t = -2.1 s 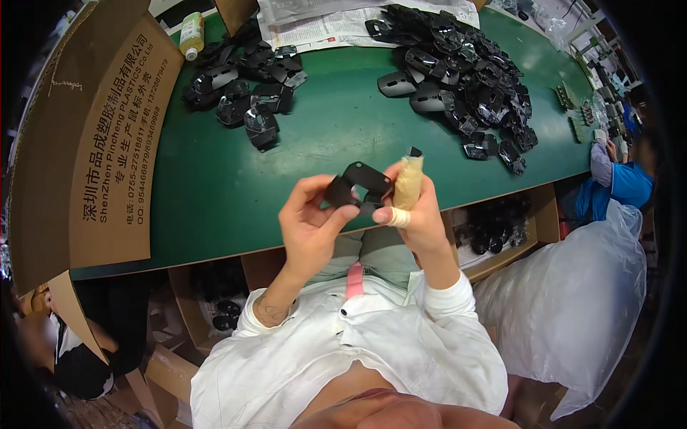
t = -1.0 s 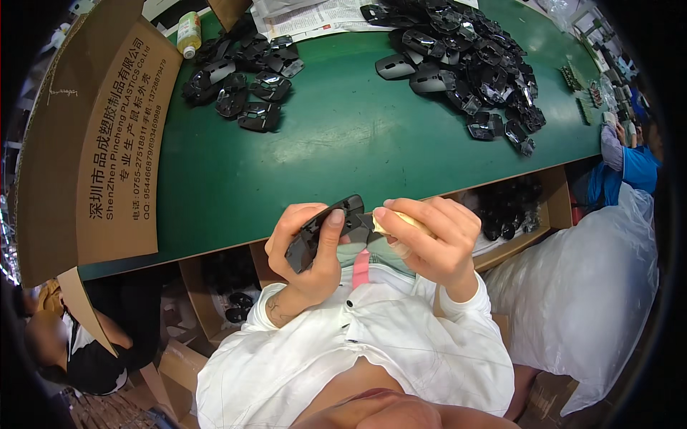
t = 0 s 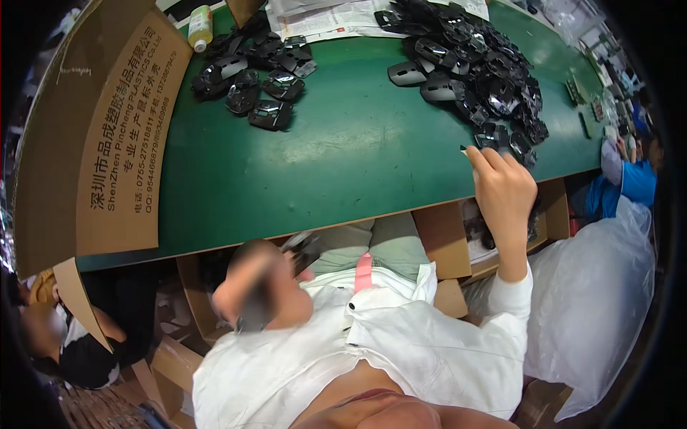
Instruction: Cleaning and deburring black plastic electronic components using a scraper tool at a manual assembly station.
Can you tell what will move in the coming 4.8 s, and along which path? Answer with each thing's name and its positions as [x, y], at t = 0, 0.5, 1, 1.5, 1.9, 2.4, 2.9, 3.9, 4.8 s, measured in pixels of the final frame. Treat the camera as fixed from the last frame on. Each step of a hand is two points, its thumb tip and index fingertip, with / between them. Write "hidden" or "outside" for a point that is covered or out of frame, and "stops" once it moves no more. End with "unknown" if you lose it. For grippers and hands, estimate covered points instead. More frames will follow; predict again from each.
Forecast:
scraper with tape-wrapped handle: [476, 158] [396, 232] [388, 232] [388, 232] [387, 232] [386, 231] [385, 231] [386, 233] [396, 205]
black plastic mouse shell: [277, 277] [324, 234] [329, 236] [325, 233] [327, 234] [331, 234] [331, 233] [321, 247] [331, 254]
left hand: [300, 255]/[284, 255] [337, 216]/[326, 221] [341, 216]/[331, 223] [337, 212]/[328, 221] [339, 215]/[329, 222] [344, 216]/[335, 223] [348, 216]/[338, 223] [331, 228]/[320, 230] [338, 235]/[329, 232]
right hand: [475, 166]/[471, 159] [408, 234]/[403, 224] [401, 233]/[396, 225] unknown

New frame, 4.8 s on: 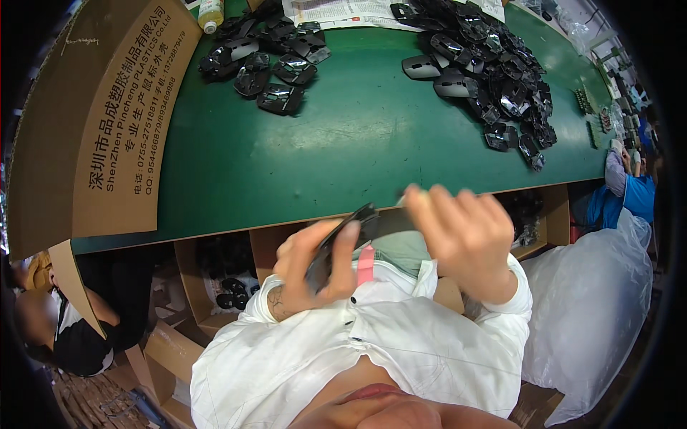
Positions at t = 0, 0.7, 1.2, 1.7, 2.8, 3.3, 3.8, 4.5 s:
scraper with tape-wrapped handle: [410, 197] [433, 107] [494, 35] [423, 152] [411, 222] [435, 180] [406, 225] [397, 224]
black plastic mouse shell: [341, 242] [377, 136] [298, 72] stops
black plastic mouse shell: hidden hidden [475, 49] [352, 175] [354, 230] [328, 244] [333, 225] [339, 226]
left hand: [351, 223]/[343, 219] [356, 148]/[329, 123] [301, 104]/[289, 95] [341, 166]/[336, 144] [358, 219]/[352, 203] [317, 234]/[315, 223] [335, 205]/[328, 207] [344, 205]/[338, 211]
right hand: [429, 209]/[418, 197] [410, 125]/[414, 107] [475, 30]/[478, 33] [384, 178]/[402, 159] [410, 224]/[416, 213] [447, 189]/[442, 177] [410, 229]/[416, 216] [413, 227]/[409, 218]

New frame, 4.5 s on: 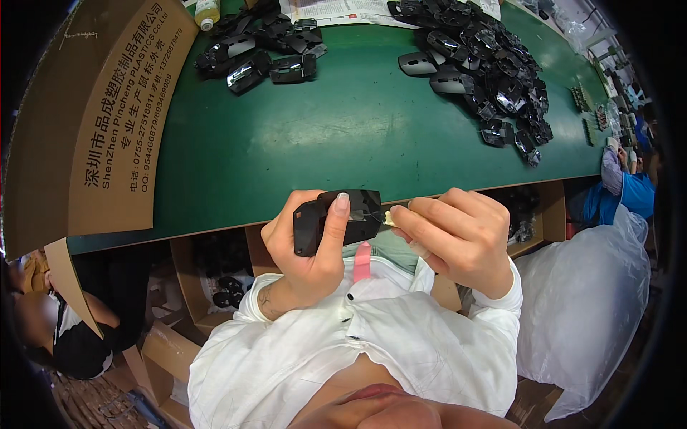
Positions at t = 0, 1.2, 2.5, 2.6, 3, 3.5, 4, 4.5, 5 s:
scraper with tape-wrapped handle: [394, 219] [442, 159] [444, 155] [439, 161] [399, 221] [397, 220] [399, 215] [390, 223] [384, 223]
black plastic mouse shell: [336, 221] [312, 219] [309, 246] [316, 225] [329, 226] [339, 234] [324, 224] [323, 225] [327, 220]
left hand: [340, 200]/[334, 206] [313, 205]/[306, 208] [315, 225]/[301, 228] [320, 213]/[308, 215] [331, 211]/[317, 213] [339, 220]/[326, 221] [325, 202]/[314, 211] [329, 202]/[317, 212] [335, 200]/[326, 213]
right hand: [410, 222]/[405, 213] [459, 173]/[455, 161] [456, 166]/[448, 153] [451, 171]/[445, 157] [415, 224]/[407, 213] [412, 218]/[403, 208] [416, 216]/[410, 204] [407, 228]/[399, 216] [406, 219]/[396, 210]

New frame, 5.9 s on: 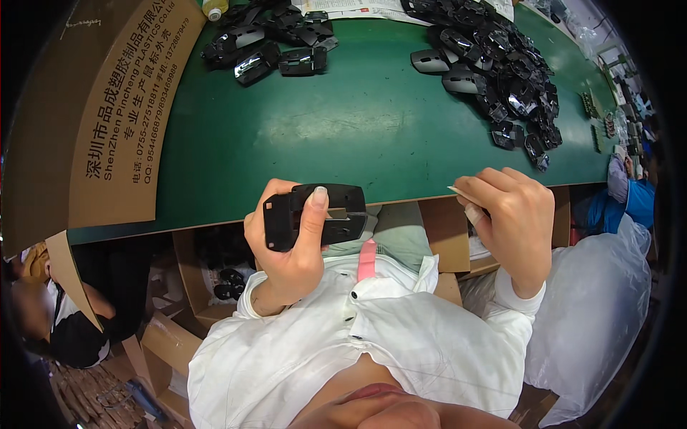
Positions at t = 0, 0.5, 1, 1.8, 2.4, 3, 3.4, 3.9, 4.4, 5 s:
scraper with tape-wrapped handle: [459, 192] [432, 205] [463, 224] [454, 212] [523, 28] [437, 205] [431, 223] [424, 227] [426, 198] [414, 232]
black plastic mouse shell: [315, 216] [339, 230] [377, 218] [392, 199] [259, 62] stops
black plastic mouse shell: hidden hidden hidden hidden [504, 38] [375, 178] [352, 208] [358, 234] [356, 253] [348, 218]
left hand: [317, 192]/[310, 205] [347, 215]/[332, 209] [378, 245]/[387, 245] [384, 217]/[383, 195] [302, 57]/[289, 50] [367, 172]/[382, 158] [354, 193]/[361, 188] [365, 217]/[364, 205] [335, 241]/[337, 236] [356, 200]/[355, 217]
right hand: [475, 196]/[472, 187] [385, 224]/[414, 210] [402, 233]/[444, 225] [415, 195]/[441, 203] [502, 30]/[510, 34] [390, 210]/[427, 200] [410, 236]/[426, 224] [404, 235]/[410, 219] [445, 208]/[442, 196] [417, 237]/[423, 225]

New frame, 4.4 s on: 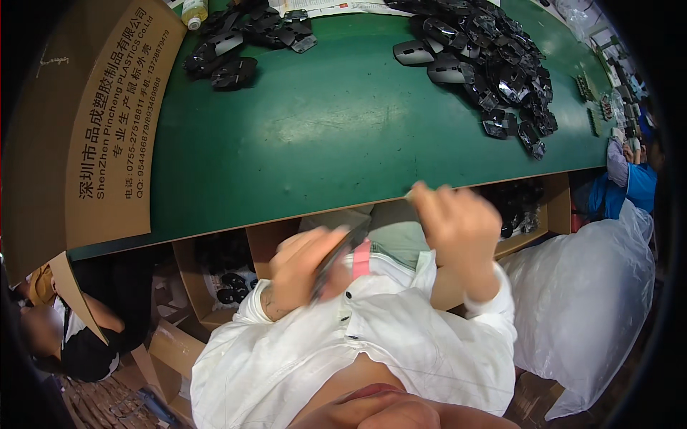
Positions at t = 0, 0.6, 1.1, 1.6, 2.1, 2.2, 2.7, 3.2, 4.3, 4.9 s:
scraper with tape-wrapped handle: [414, 195] [399, 232] [393, 234] [392, 232] [446, 172] [450, 181] [409, 228] [421, 220] [513, 13] [422, 165]
black plastic mouse shell: [338, 257] [328, 224] [331, 232] [334, 234] [274, 256] [283, 236] [307, 239] [311, 246] [236, 63] [241, 74]
black plastic mouse shell: hidden hidden hidden hidden hidden hidden hidden hidden [493, 25] [345, 163]
left hand: [317, 247]/[318, 243] [335, 205]/[336, 221] [340, 212]/[337, 232] [344, 214]/[340, 227] [272, 225]/[275, 231] [266, 221]/[274, 225] [310, 217]/[311, 217] [312, 223]/[317, 220] [244, 81]/[231, 76] [342, 173]/[337, 153]
right hand: [434, 204]/[430, 192] [402, 237]/[408, 225] [400, 238]/[404, 228] [401, 238]/[402, 226] [452, 183]/[452, 169] [457, 189]/[458, 175] [382, 234]/[392, 213] [385, 228]/[398, 216] [499, 16]/[501, 18] [368, 194]/[403, 168]

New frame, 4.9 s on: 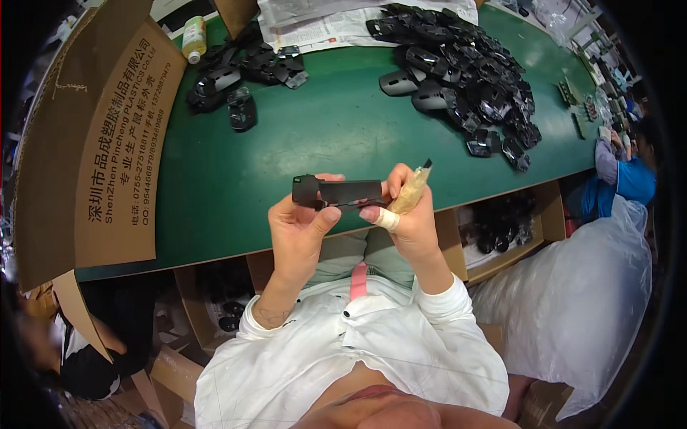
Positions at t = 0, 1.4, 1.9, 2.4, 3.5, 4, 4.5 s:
scraper with tape-wrapped handle: [410, 191] [396, 246] [407, 213] [410, 247] [386, 248] stops
black plastic mouse shell: [339, 193] [342, 258] [346, 261] [330, 247] stops
left hand: [337, 202]/[332, 185] [344, 245]/[335, 236] [346, 256]/[338, 246] [335, 233]/[324, 231] [340, 234]/[327, 234] [342, 234]/[329, 235] unknown
right hand: [362, 221]/[392, 195] [393, 250]/[393, 241] [431, 218]/[422, 211] [400, 249]/[408, 233] [392, 249]/[395, 241] [390, 247]/[393, 237] [390, 246]/[391, 237]

